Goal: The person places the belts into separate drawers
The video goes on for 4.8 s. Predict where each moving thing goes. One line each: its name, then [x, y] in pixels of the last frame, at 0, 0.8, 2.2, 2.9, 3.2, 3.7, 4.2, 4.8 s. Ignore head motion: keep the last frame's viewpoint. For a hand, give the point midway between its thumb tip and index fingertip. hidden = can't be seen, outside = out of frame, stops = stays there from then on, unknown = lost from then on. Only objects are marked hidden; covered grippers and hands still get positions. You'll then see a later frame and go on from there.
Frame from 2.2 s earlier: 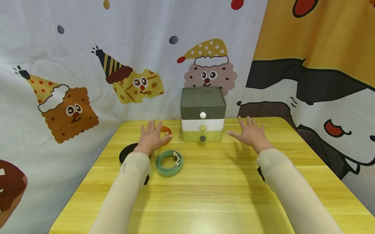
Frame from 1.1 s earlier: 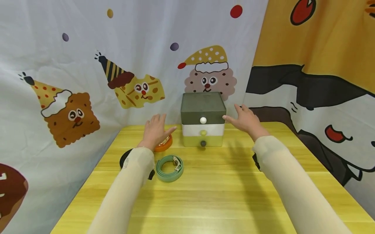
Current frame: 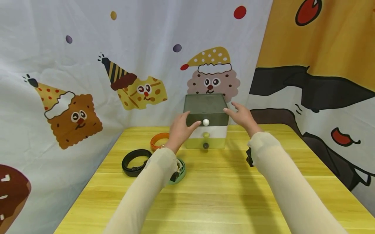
dark green drawer with white knob: [206, 120] [206, 120] [206, 120] [206, 124] [207, 127] [208, 131] [209, 135] [209, 135]
left hand: [196, 116] [203, 122] [207, 121] [208, 126] [209, 130] [210, 136] [211, 141] [190, 143]

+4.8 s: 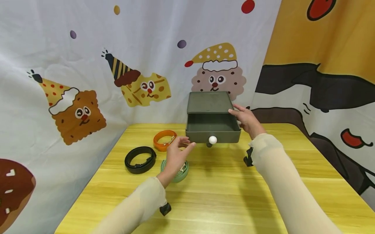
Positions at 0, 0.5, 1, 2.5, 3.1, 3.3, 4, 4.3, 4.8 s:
mint green coiled belt: [177, 170] [177, 170] [177, 170] [167, 154] [182, 119] [196, 117] [208, 123] stops
left hand: [193, 142] [170, 151] [166, 165] [162, 163] [177, 125] [191, 123] [206, 125] [208, 125] [211, 122]

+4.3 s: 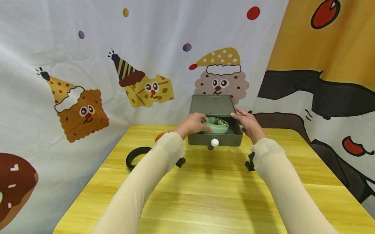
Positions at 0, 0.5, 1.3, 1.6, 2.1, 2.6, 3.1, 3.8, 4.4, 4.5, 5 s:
dark green drawer with white knob: [215, 137] [215, 137] [216, 137] [215, 134] [213, 125] [212, 121] stops
white drawer with yellow knob: hidden hidden hidden hidden [218, 134] [218, 134] [218, 134] [213, 133] [212, 136] [212, 138] [213, 146]
left hand: [211, 127] [214, 124] [217, 143] [217, 140] [215, 128] [213, 124] [209, 132] [214, 136] [213, 140] [213, 142] [216, 153]

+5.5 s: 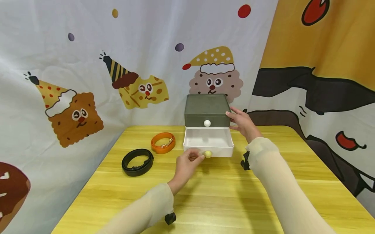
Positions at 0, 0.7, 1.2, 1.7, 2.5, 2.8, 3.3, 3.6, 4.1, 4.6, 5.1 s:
black coiled belt: [138, 162] [138, 162] [137, 162] [141, 159] [188, 138] [201, 138] [208, 139] stops
left hand: [202, 155] [130, 157] [131, 171] [134, 168] [178, 144] [192, 143] [201, 142] [202, 142] [199, 141] [206, 158] [210, 154]

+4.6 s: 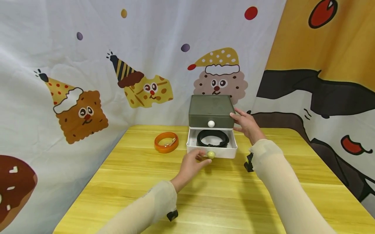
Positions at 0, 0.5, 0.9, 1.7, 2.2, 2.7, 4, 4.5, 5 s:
orange coiled belt: [166, 142] [166, 142] [166, 142] [166, 142] [166, 142] [166, 142] [166, 143] [175, 142] [200, 151]
white drawer with yellow knob: [212, 150] [212, 149] [211, 138] [211, 134] stops
yellow-green drawer with gray knob: hidden hidden [216, 147] [211, 145] [210, 148] [210, 163] [210, 167] stops
left hand: [210, 158] [214, 155] [213, 143] [212, 147] [213, 149] [212, 168] [165, 151] [171, 152] [196, 161]

